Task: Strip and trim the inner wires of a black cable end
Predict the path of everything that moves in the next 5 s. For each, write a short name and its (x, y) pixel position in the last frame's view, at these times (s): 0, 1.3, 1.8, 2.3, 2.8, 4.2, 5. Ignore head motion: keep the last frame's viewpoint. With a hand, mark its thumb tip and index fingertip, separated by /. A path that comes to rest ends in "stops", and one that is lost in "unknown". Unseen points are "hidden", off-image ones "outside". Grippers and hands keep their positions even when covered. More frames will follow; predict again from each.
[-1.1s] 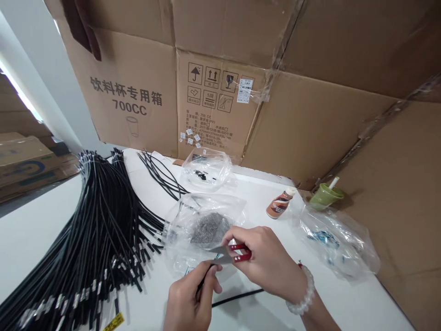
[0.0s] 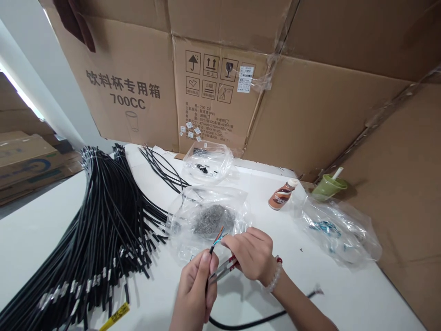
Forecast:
black cable with stripped ends: (231, 327) (203, 329) outside outside outside (214, 265) (209, 266)
red-handled thread snips: (226, 267) (236, 258) (231, 231) (228, 235) (232, 243) (246, 270) (243, 261)
left hand: (210, 250)/(215, 276) (205, 250)/(206, 273) (202, 254)/(201, 281) (200, 259)/(199, 288) (201, 261)/(204, 292) (214, 264)/(225, 290) (210, 268)/(222, 288)
right hand: (235, 249)/(222, 242) (227, 239)/(221, 241) (209, 234)/(203, 239) (207, 237)/(214, 241) (214, 251)/(219, 260) (230, 261)/(218, 262) (238, 259)/(234, 274)

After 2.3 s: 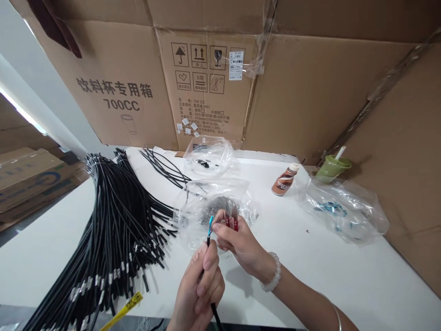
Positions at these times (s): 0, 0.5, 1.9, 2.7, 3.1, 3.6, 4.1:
black cable with stripped ends: (215, 313) (224, 308) (220, 249) (215, 250) (213, 267) (213, 272) (213, 272)
red-handled thread snips: (231, 221) (236, 228) (251, 251) (247, 244) (244, 254) (243, 254) (241, 252)
left hand: (206, 245)/(208, 270) (207, 247)/(213, 273) (220, 249)/(232, 270) (216, 252)/(229, 268) (220, 252)/(235, 255) (218, 255)/(234, 256) (219, 253)/(231, 258)
right hand: (210, 225)/(218, 228) (218, 236)/(225, 244) (235, 244)/(224, 246) (241, 242)/(240, 256) (230, 264)/(235, 273) (233, 253)/(231, 273) (234, 251)/(229, 269)

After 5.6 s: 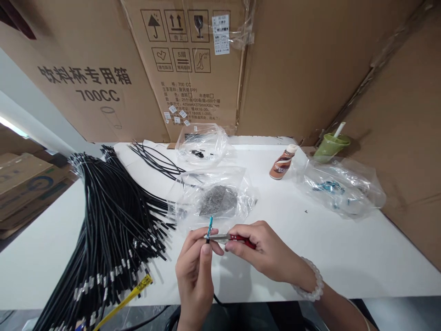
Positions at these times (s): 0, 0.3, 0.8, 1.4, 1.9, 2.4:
black cable with stripped ends: (216, 298) (214, 299) (212, 293) (213, 304) (208, 262) (197, 270)
red-handled thread snips: (233, 239) (231, 240) (228, 239) (230, 231) (211, 220) (211, 239)
left hand: (207, 244)/(222, 257) (205, 246)/(221, 258) (204, 247)/(219, 265) (206, 245)/(217, 264) (213, 264)/(205, 294) (217, 251)/(224, 273)
right hand: (224, 245)/(237, 257) (222, 244)/(231, 259) (222, 244)/(225, 259) (204, 236)/(222, 251) (202, 262)/(203, 248) (214, 243)/(218, 245)

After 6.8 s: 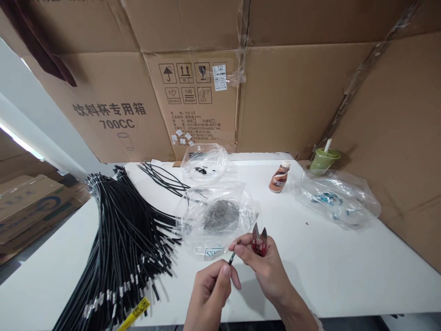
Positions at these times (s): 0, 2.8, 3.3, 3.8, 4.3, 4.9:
black cable with stripped ends: (231, 260) (205, 313) (180, 320) outside (94, 181) (27, 121)
red-handled thread snips: (260, 242) hidden hidden (226, 157) (249, 139) (233, 166)
left hand: (231, 264)/(235, 294) (36, 313)/(27, 315) unknown

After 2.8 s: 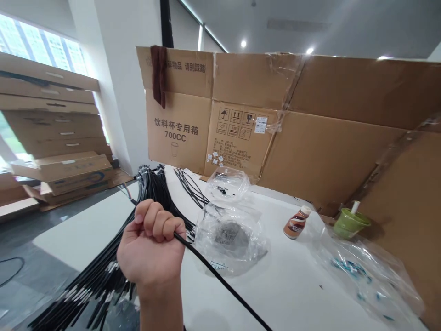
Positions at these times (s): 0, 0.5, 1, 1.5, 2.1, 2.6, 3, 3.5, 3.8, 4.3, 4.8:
black cable with stripped ends: (222, 279) (200, 281) (150, 158) (175, 168) (169, 131) (167, 128) (198, 167) (183, 165) (191, 174) (207, 151) (203, 147)
red-handled thread snips: hidden hidden (260, 180) (278, 173) (259, 190) (257, 203) (238, 202) (249, 191) (254, 186) (262, 178) (247, 187)
left hand: (147, 223)/(136, 225) (25, 217)/(6, 238) unknown

